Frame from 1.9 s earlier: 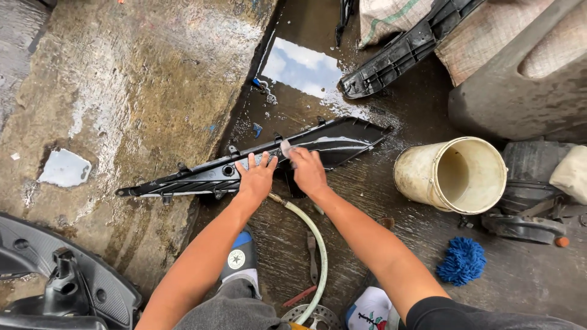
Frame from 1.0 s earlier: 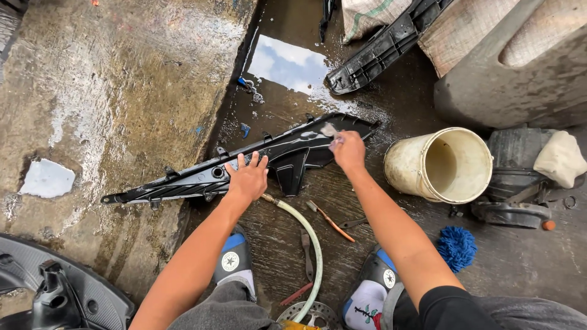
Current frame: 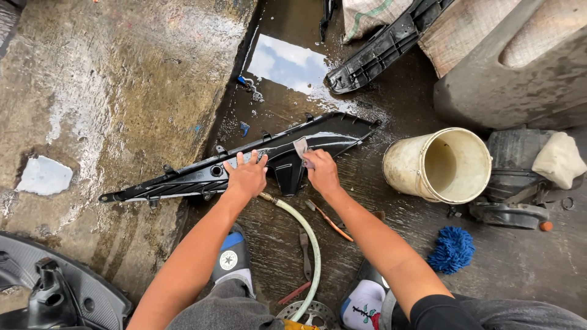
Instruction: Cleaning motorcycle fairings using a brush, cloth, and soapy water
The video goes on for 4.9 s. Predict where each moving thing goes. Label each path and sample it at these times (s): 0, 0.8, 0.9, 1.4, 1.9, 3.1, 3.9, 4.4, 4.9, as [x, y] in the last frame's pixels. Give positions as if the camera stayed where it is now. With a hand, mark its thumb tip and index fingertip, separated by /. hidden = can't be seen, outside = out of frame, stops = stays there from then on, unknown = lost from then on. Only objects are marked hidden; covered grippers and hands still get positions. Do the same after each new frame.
small purple cleaning brush: [304, 151] [332, 130] [319, 129] [309, 130] [315, 129] [330, 128] [341, 127] [362, 126] [370, 128]
right hand: [306, 164]/[302, 157] [334, 135]/[339, 122] [317, 136]/[320, 122] [309, 132]/[309, 120] [315, 137]/[314, 119] [330, 138]/[336, 120] [351, 136]/[347, 124] [363, 136]/[364, 124] [371, 137]/[382, 117]

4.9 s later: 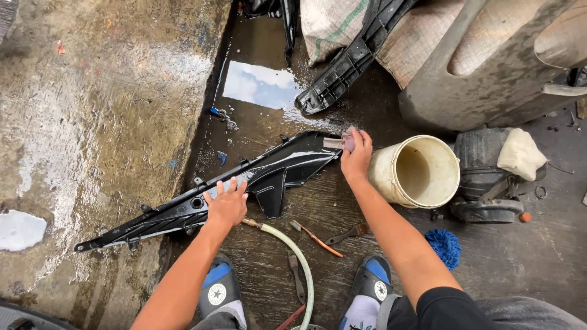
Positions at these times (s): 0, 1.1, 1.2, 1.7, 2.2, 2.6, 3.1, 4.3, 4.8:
long black side fairing: [230, 185] [231, 182] [230, 182] [228, 184] [237, 186] [242, 182] [239, 183] [249, 180] [247, 182]
small purple cleaning brush: [343, 142] [348, 136] [352, 127] [435, 136] [433, 146] [432, 151] [249, 172] [203, 196] [241, 178]
left hand: [243, 196]/[243, 184] [243, 193]/[243, 181] [242, 193]/[243, 181] [241, 192]/[241, 181] [242, 198]/[241, 181] [231, 207]/[220, 192] [207, 216]/[178, 192] [209, 220]/[184, 189] [210, 220]/[185, 190]
right hand: [345, 150]/[352, 131] [360, 126]/[365, 130] [362, 118]/[367, 119] [434, 148]/[430, 126] [393, 183]/[398, 165] [436, 164]/[422, 147] [260, 179]/[240, 169] [214, 199]/[206, 205] [250, 186]/[241, 188]

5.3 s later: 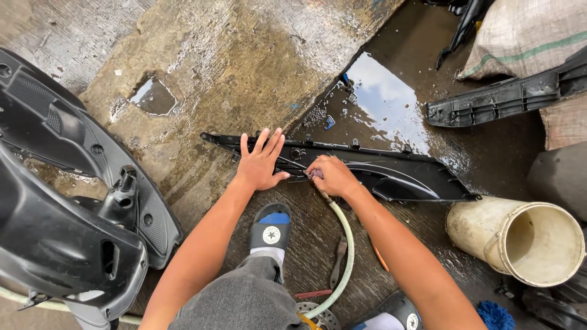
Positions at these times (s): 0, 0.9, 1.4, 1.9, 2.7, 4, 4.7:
small purple cleaning brush: [315, 173] [326, 154] [325, 152] [316, 160] [274, 152] [221, 142] [238, 155]
left hand: [287, 176]/[281, 138] [287, 179]/[285, 141] [287, 180]/[284, 141] [292, 180]/[278, 158] [282, 177]/[271, 163] [273, 180]/[269, 171] [276, 179]/[271, 164]
right hand: [315, 180]/[311, 173] [325, 158]/[328, 150] [325, 156]/[326, 148] [315, 172]/[314, 155] [273, 159]/[273, 151] [228, 153]/[218, 144] [251, 160]/[241, 153]

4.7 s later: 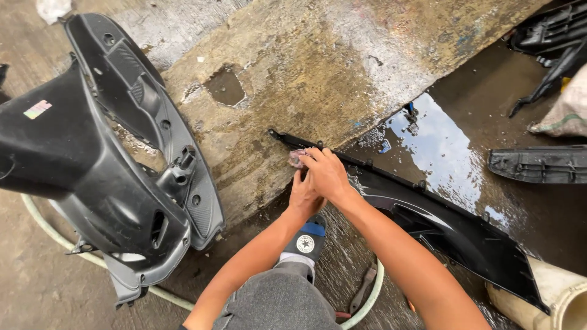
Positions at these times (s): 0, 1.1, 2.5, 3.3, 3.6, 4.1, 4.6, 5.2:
small purple cleaning brush: [297, 159] [350, 181] [357, 190] [394, 191] [342, 176] [283, 134] [288, 147] [293, 146]
left hand: [324, 190]/[323, 174] [333, 183]/[329, 169] [331, 182]/[328, 168] [332, 187]/[333, 170] [319, 182]/[322, 174] [271, 133]/[277, 129] [271, 133]/[275, 132] [275, 131]/[280, 129]
right hand: [308, 166]/[301, 157] [346, 190]/[347, 178] [354, 203]/[351, 200] [391, 202]/[389, 194] [345, 183]/[338, 182] [282, 148]/[277, 141] [290, 160]/[285, 156] [292, 150]/[291, 147]

